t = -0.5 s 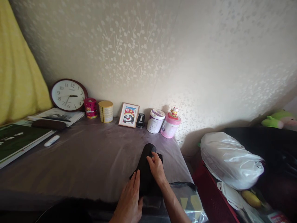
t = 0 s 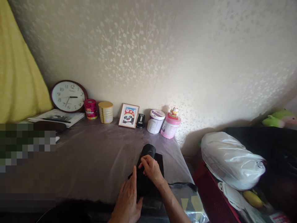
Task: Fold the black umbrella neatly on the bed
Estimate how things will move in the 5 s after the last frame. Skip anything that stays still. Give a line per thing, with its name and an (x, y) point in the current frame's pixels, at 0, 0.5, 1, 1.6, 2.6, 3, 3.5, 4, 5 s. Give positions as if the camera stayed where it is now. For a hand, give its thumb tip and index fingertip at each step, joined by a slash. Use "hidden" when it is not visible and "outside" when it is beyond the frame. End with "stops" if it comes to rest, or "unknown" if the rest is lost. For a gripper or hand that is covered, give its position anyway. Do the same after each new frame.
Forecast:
right hand: (142, 158)/(140, 161) (141, 161)/(137, 163) (143, 154)/(139, 157) (163, 152)/(160, 150) (157, 162)/(157, 160) (149, 158)/(150, 153) (146, 159)/(145, 155) (141, 164)/(136, 163) (140, 168)/(136, 165)

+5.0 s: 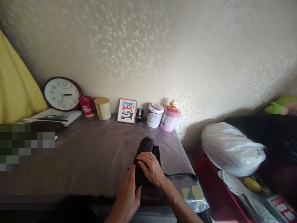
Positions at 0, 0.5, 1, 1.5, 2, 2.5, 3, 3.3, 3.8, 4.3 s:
left hand: (136, 184)/(135, 166) (136, 185)/(135, 166) (136, 184)/(135, 166) (136, 184)/(135, 166) (136, 183)/(135, 166) (136, 183)/(134, 166) (136, 184)/(135, 166) (136, 184)/(135, 166) (136, 188)/(140, 167) (139, 189)/(142, 169)
right hand: (140, 162)/(136, 159) (142, 144)/(138, 144) (158, 141)/(156, 139) (155, 153)/(154, 149) (150, 153)/(151, 147) (153, 148)/(151, 149) (153, 149)/(150, 147) (153, 148)/(150, 146) (149, 146)/(150, 144) unknown

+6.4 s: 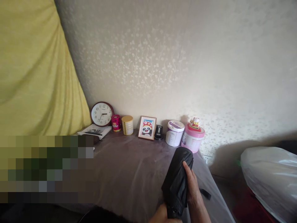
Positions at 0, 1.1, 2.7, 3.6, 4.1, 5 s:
black folding umbrella: (177, 181) (176, 175) (177, 182) (177, 185) (177, 185) (170, 183)
left hand: (181, 221)/(179, 208) (168, 209)/(162, 182) (171, 222)/(168, 185) (172, 222)/(169, 181) (171, 219)/(168, 179) (163, 210)/(166, 181)
right hand: (183, 162)/(180, 161) (178, 165)/(177, 166) (179, 169)/(175, 171) (181, 172)/(174, 173) (180, 172)/(172, 175) (172, 181)/(177, 176)

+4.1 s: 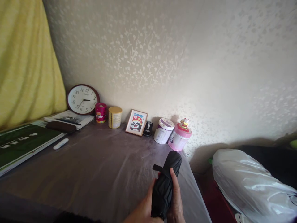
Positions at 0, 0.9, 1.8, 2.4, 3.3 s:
black folding umbrella: (165, 183) (157, 180) (156, 184) (156, 186) (154, 188)
left hand: (157, 219)/(157, 177) (148, 209)/(155, 179) (143, 208)/(155, 188) (142, 213)/(149, 188) outside/(143, 189)
right hand: (170, 170)/(161, 173) (160, 179)/(165, 174) (165, 195)/(163, 193) (156, 178)/(155, 177) (163, 193)/(160, 195)

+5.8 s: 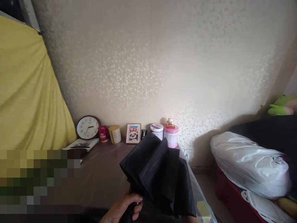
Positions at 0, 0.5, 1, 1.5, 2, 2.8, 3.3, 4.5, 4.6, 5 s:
black folding umbrella: (155, 173) (152, 173) (159, 178) (159, 178) (159, 180) (158, 179) (158, 177) (159, 178) stops
left hand: (142, 197)/(139, 196) (145, 196)/(145, 187) (143, 199)/(147, 178) (143, 205)/(148, 179) (143, 204)/(150, 184) (151, 198)/(158, 178) (149, 195)/(156, 180) (147, 194)/(153, 178) (147, 194)/(153, 178) (145, 202)/(152, 178)

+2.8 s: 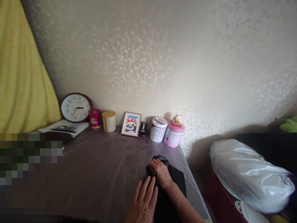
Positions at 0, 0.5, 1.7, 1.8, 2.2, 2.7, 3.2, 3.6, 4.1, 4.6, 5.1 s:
left hand: (148, 210)/(159, 187) (144, 203)/(156, 188) (143, 202)/(153, 186) (142, 202)/(153, 186) (140, 213)/(152, 186) (140, 210)/(152, 186) (141, 207)/(151, 186) (142, 213)/(148, 188) (149, 206)/(153, 197) (149, 206)/(154, 186) (148, 208)/(153, 186)
right hand: (149, 165)/(148, 168) (150, 168)/(148, 170) (165, 156)/(162, 155) (170, 157)/(167, 156) (182, 179)/(181, 179) (178, 181)/(178, 179) (156, 167)/(156, 165) (152, 167)/(152, 164) (147, 172)/(143, 177) (147, 176)/(141, 178) (152, 165)/(147, 167)

